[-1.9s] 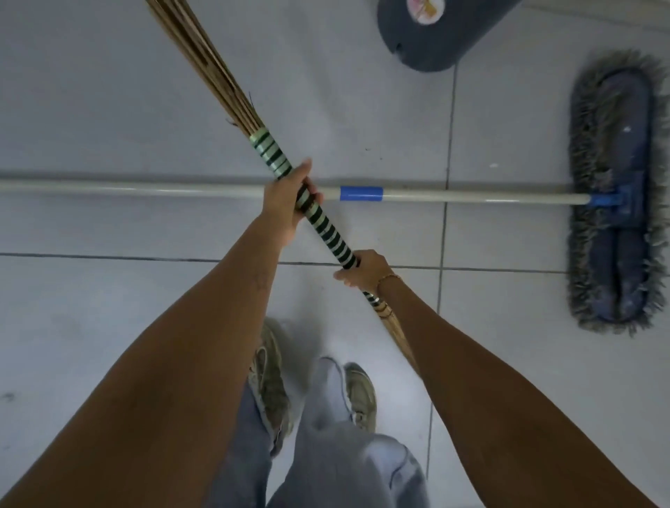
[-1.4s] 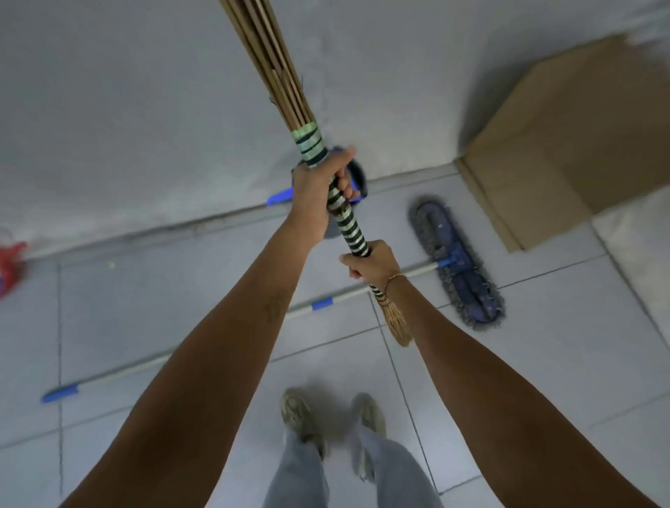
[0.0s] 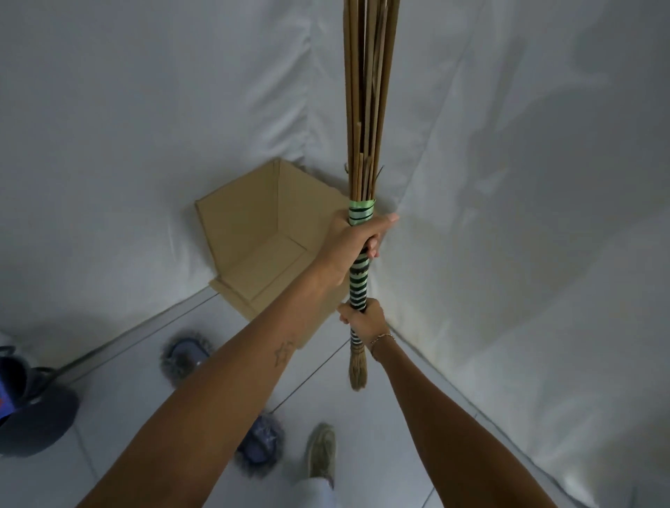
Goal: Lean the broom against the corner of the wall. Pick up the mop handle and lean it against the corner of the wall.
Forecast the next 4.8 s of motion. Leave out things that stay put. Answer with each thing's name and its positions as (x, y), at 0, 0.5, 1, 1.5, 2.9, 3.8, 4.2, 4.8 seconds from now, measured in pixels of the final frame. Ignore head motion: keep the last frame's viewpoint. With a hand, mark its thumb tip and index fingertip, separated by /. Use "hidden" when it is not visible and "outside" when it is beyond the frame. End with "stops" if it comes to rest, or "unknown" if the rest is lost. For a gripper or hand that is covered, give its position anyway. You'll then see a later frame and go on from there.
straw broom with striped handle: (359, 267) (357, 176) (327, 141) (287, 152) (277, 183) stops
left hand: (392, 219)/(370, 242) (386, 116)/(375, 125) (350, 74)/(346, 81) (295, 97)/(292, 104) (280, 151)/(272, 155) (266, 164)/(252, 162) (257, 223)/(232, 216) outside
right hand: (340, 309)/(342, 318) (349, 206)/(357, 208) (327, 165)/(333, 168) (284, 168)/(290, 165) (277, 181)/(280, 188) (304, 170)/(302, 174) (299, 209)/(295, 206) (150, 467)/(139, 446)

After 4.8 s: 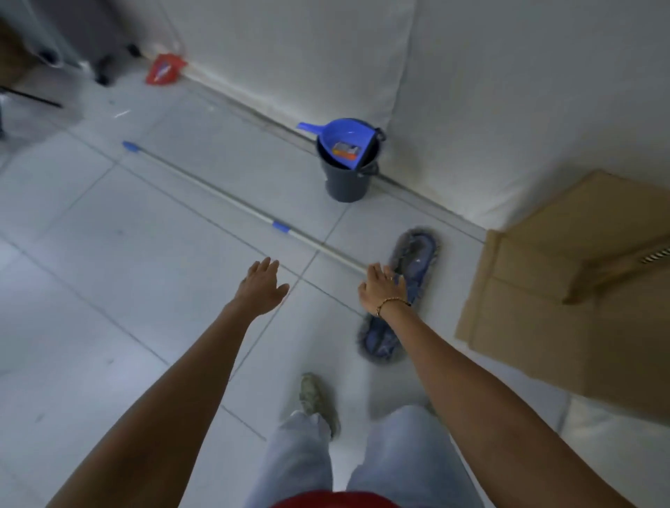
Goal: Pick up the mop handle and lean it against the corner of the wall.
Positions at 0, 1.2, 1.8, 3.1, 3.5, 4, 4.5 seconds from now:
blue dust mop with white handle: (281, 226) (281, 226) (267, 213) (317, 98) (419, 167) (561, 225) outside
left hand: (286, 285)/(272, 260) (195, 174)/(198, 176) (212, 169)/(219, 179) outside outside outside outside
right hand: (364, 283)/(370, 266) (231, 195)/(239, 195) (256, 213)/(264, 216) (329, 65)/(326, 82) (447, 125)/(435, 136) (598, 185)/(589, 200) outside

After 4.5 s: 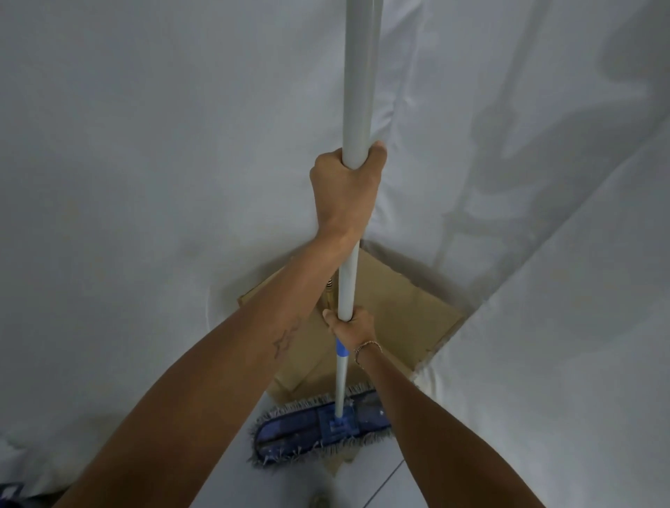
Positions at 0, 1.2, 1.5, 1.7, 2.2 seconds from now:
blue dust mop with white handle: (342, 348) (283, 233) (276, 237) stops
left hand: (381, 145)/(367, 180) (263, 92)/(265, 113) (256, 108)/(257, 125) (254, 110)/(253, 125) (255, 108)/(255, 112)
right hand: (326, 313)/(335, 330) (266, 224)/(271, 229) (262, 228)/(265, 234) stops

